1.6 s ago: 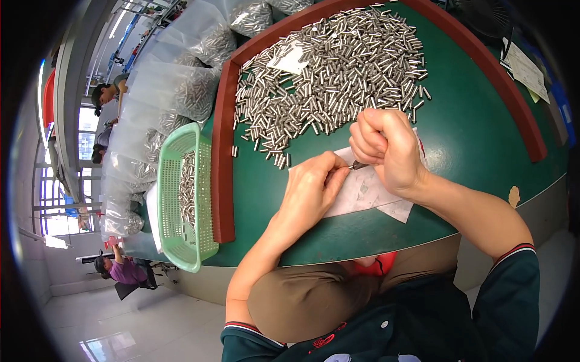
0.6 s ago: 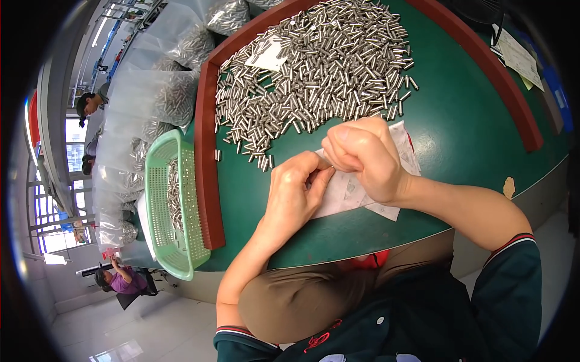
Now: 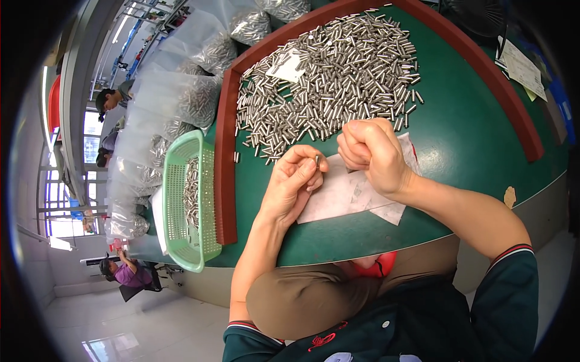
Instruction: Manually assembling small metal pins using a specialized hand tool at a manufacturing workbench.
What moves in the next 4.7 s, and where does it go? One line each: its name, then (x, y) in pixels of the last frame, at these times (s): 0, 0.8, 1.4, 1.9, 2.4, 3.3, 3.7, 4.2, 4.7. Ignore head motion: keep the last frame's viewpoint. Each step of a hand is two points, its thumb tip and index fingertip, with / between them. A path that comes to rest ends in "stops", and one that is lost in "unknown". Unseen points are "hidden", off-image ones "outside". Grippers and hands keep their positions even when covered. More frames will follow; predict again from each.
small steel pin: hidden hidden (320, 151) (304, 153) (307, 155) hidden hidden hidden hidden
left hand: (310, 162)/(314, 160) (268, 136)/(291, 145) (311, 157)/(308, 154) (295, 153)/(297, 154) (300, 152)/(307, 147) (293, 140)/(288, 140) (290, 134)/(291, 139) (300, 155)/(301, 149) (307, 161)/(312, 154)

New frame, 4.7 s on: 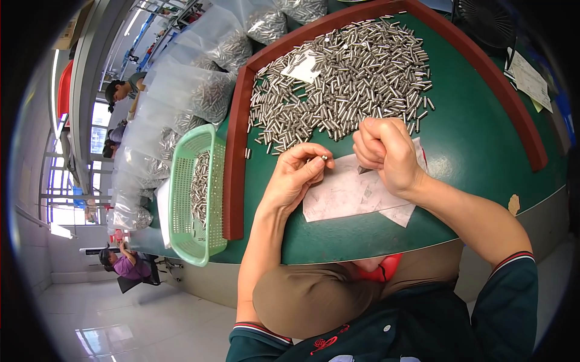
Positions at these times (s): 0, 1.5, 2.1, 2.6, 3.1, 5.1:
small steel pin: (324, 157) (349, 177) (350, 177) (301, 155) hidden hidden
left hand: (320, 160)/(325, 155) (343, 180)/(338, 179) (344, 181)/(338, 181) (294, 151)/(301, 157) (308, 137)/(298, 136) (296, 144)/(309, 145)

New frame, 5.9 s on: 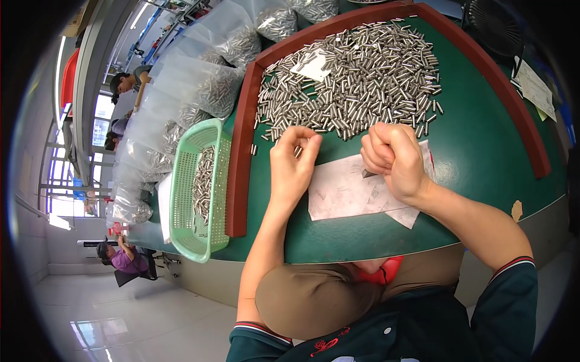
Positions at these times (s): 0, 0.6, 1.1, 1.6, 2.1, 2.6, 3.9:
small steel pin: hidden (321, 149) (318, 158) (338, 168) (354, 176) stops
left hand: (316, 134)/(312, 137) (313, 148)/(316, 145) (308, 150)/(317, 156) (345, 165)/(342, 163) (346, 179)/(341, 178) stops

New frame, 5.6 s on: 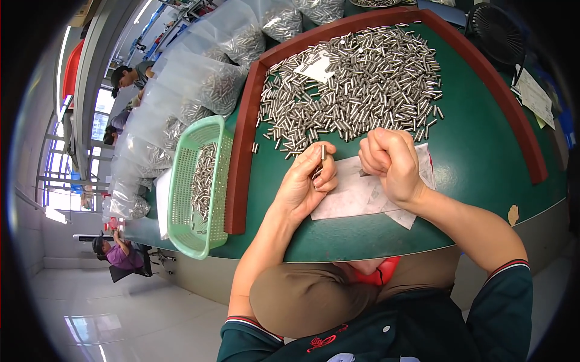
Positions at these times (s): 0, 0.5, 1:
left hand: (314, 145)/(329, 151) (277, 134)/(296, 153) (316, 141)/(309, 140)

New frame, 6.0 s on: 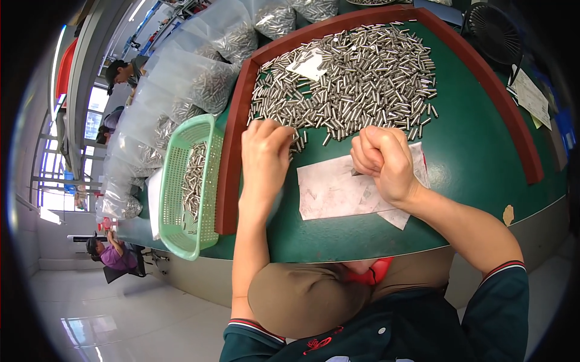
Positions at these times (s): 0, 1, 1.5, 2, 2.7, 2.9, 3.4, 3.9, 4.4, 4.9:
dark metal hand tool: hidden (357, 172) (362, 168) (367, 164) (364, 168) (365, 168) (367, 163) (368, 165) (369, 165) hidden
small steel pin: hidden (323, 145) (326, 150) (352, 176) (352, 175) (354, 175) (353, 175) (320, 152) (317, 151) (314, 150)
left hand: (284, 138)/(287, 132) (315, 149)/(317, 145) (319, 151)/(325, 152) (345, 181)/(340, 176) (345, 178)/(342, 177) (346, 179)/(342, 178) (345, 179)/(343, 178) (315, 154)/(318, 149) unknown

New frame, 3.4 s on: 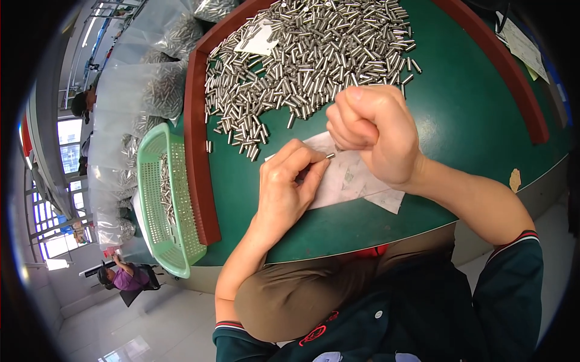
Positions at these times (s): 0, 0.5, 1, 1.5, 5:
small steel pin: (330, 156) (283, 139) (280, 138) (278, 137) hidden
left hand: (322, 162)/(318, 161) (278, 143)/(281, 136) unknown
right hand: (346, 98)/(373, 139) (347, 90)/(374, 131) (346, 87)/(375, 127) unknown

